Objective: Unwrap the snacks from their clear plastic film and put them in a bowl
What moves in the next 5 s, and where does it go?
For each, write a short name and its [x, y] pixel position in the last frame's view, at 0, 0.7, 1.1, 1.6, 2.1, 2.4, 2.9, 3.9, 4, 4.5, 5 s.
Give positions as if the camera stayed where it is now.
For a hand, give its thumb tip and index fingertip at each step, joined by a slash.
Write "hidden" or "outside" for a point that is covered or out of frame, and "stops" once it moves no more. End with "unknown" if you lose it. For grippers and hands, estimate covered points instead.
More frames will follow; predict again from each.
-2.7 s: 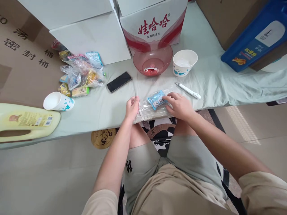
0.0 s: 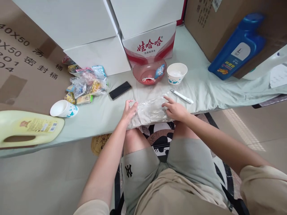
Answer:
clear plastic film: [150, 111] [154, 114] [145, 111] [150, 111] [148, 110] [145, 117] [148, 114] [131, 128] [139, 123] [152, 121] [149, 118]
right hand: [168, 110]/[162, 107] [164, 106]/[161, 98] [164, 106]/[161, 98] [166, 107]/[163, 106] [163, 110]/[162, 111] [165, 108]/[166, 109] [166, 102]/[167, 97] [143, 129]/[151, 127] [143, 121]/[151, 122] [155, 118]/[152, 113] [161, 111]/[155, 109]

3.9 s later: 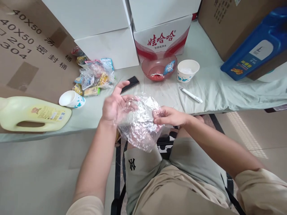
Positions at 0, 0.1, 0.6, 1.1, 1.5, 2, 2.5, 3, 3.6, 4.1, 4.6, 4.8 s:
clear plastic film: [140, 121] [147, 116] [158, 116] [157, 113] [158, 121] [160, 120] [158, 124] [157, 125] [161, 123] [158, 112] [156, 112] [159, 116]
left hand: [121, 89]/[132, 87] [113, 90]/[135, 92] [151, 110]/[152, 108] [148, 112]/[148, 109] [149, 115]/[150, 114] [150, 121]/[151, 121] [145, 121]/[153, 120] [146, 120]/[153, 119] [154, 114]/[151, 101] [155, 111]/[154, 107] [149, 114]/[150, 111] [145, 111]/[147, 117]
right hand: [153, 122]/[160, 122] [153, 115]/[159, 117] [162, 114]/[159, 109] [170, 107]/[164, 104] [161, 117]/[160, 113] [169, 123]/[166, 127] [170, 130]/[161, 121] [170, 128]/[166, 125] [167, 112]/[170, 113] [160, 107]/[161, 108] [163, 109]/[162, 108] [169, 105]/[169, 110]

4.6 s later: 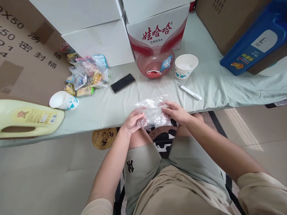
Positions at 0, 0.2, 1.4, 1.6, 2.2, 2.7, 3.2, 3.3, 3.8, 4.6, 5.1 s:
clear plastic film: [153, 112] [156, 116] [155, 108] [157, 109] [189, 58] hidden hidden hidden hidden hidden hidden
yellow snack packet: [97, 78] [97, 78] [97, 78] [97, 78] [97, 78] [97, 78] [97, 78] [97, 78] [97, 78] [96, 80] [147, 91]
clear plastic film: [100, 77] [100, 77] [100, 77] [100, 77] [100, 77] [100, 77] [100, 77] [100, 77] [100, 77] [97, 76] [146, 85]
left hand: [145, 114]/[146, 110] [141, 112]/[143, 117] [153, 105]/[151, 105] [155, 108]/[153, 106] [141, 108]/[141, 103] [143, 109]/[142, 104] [143, 109]/[142, 104] [143, 109]/[142, 104] [116, 94]/[114, 88] [105, 84]/[99, 81] [148, 97]/[145, 90]
right hand: [160, 108]/[159, 107] [167, 104]/[166, 109] [159, 109]/[162, 103] [156, 112]/[159, 101] [191, 64]/[193, 64] unknown

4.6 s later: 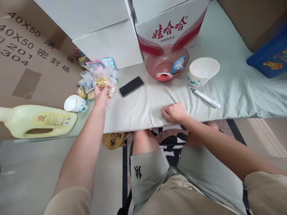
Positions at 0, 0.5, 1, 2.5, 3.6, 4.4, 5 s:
yellow snack packet: [104, 85] [157, 98] [154, 103] [159, 104] [160, 103] [160, 103] [156, 104]
clear plastic film: [106, 81] [156, 91] [155, 95] [160, 106] [164, 103] [165, 104] [159, 105]
white utility knife: [206, 98] [206, 98] [206, 98] [206, 98] [192, 106] [174, 117] [194, 101]
left hand: [114, 89]/[108, 86] [159, 105]/[155, 95] [160, 105]/[156, 99] [156, 100]/[157, 96] [165, 109]/[157, 97] [165, 110]/[158, 98] [157, 107]/[152, 98]
right hand: [162, 109]/[167, 113] [162, 110]/[167, 112] [161, 112]/[166, 112] [168, 111]/[161, 106] [198, 114]/[192, 110] [180, 126]/[175, 123] [200, 110]/[198, 106]

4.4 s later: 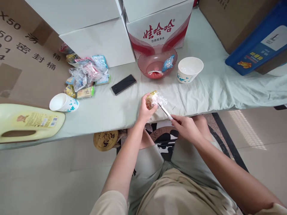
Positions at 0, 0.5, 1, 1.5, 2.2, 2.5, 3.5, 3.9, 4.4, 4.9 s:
yellow snack packet: [152, 99] [148, 101] [150, 100] [152, 102] [162, 103] [160, 103] [175, 92] [155, 47] [154, 56] [154, 58]
clear plastic film: [157, 100] [152, 101] [152, 99] [155, 103] [154, 102] [156, 106] [161, 109] [162, 107] [160, 106] [161, 103]
white utility knife: [166, 112] [183, 97] [182, 92] stops
left hand: [157, 106]/[150, 95] [149, 103]/[144, 95] [141, 98]/[143, 94] unknown
right hand: [172, 120]/[167, 118] [188, 104]/[186, 101] [176, 103]/[174, 99] [164, 108]/[162, 107] [174, 102]/[171, 98] [171, 110]/[167, 110] [177, 96]/[170, 87] [159, 52]/[161, 46] [158, 58]/[162, 51] [155, 51]/[158, 47]

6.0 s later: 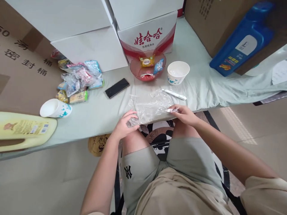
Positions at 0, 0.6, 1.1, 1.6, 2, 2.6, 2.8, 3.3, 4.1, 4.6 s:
clear plastic film: [151, 106] [149, 104] [148, 107] [146, 112] [146, 111] [146, 111] [146, 109] [142, 113] [142, 127] [156, 122]
left hand: [138, 124]/[138, 122] [131, 112]/[128, 110] [127, 112]/[129, 115] [126, 113]/[126, 116] [126, 117]/[127, 119] [126, 114]/[124, 111] [126, 115]/[124, 109] [123, 114]/[119, 110] [145, 122]/[144, 113] [143, 113]/[148, 111]
right hand: [169, 111]/[169, 113] [172, 104]/[171, 109] [171, 101]/[171, 106] [167, 98]/[166, 102] [164, 94]/[166, 101] [162, 99]/[164, 95] [163, 99]/[163, 94] [161, 105]/[157, 102] [150, 133]/[143, 115] [156, 116]/[158, 116]

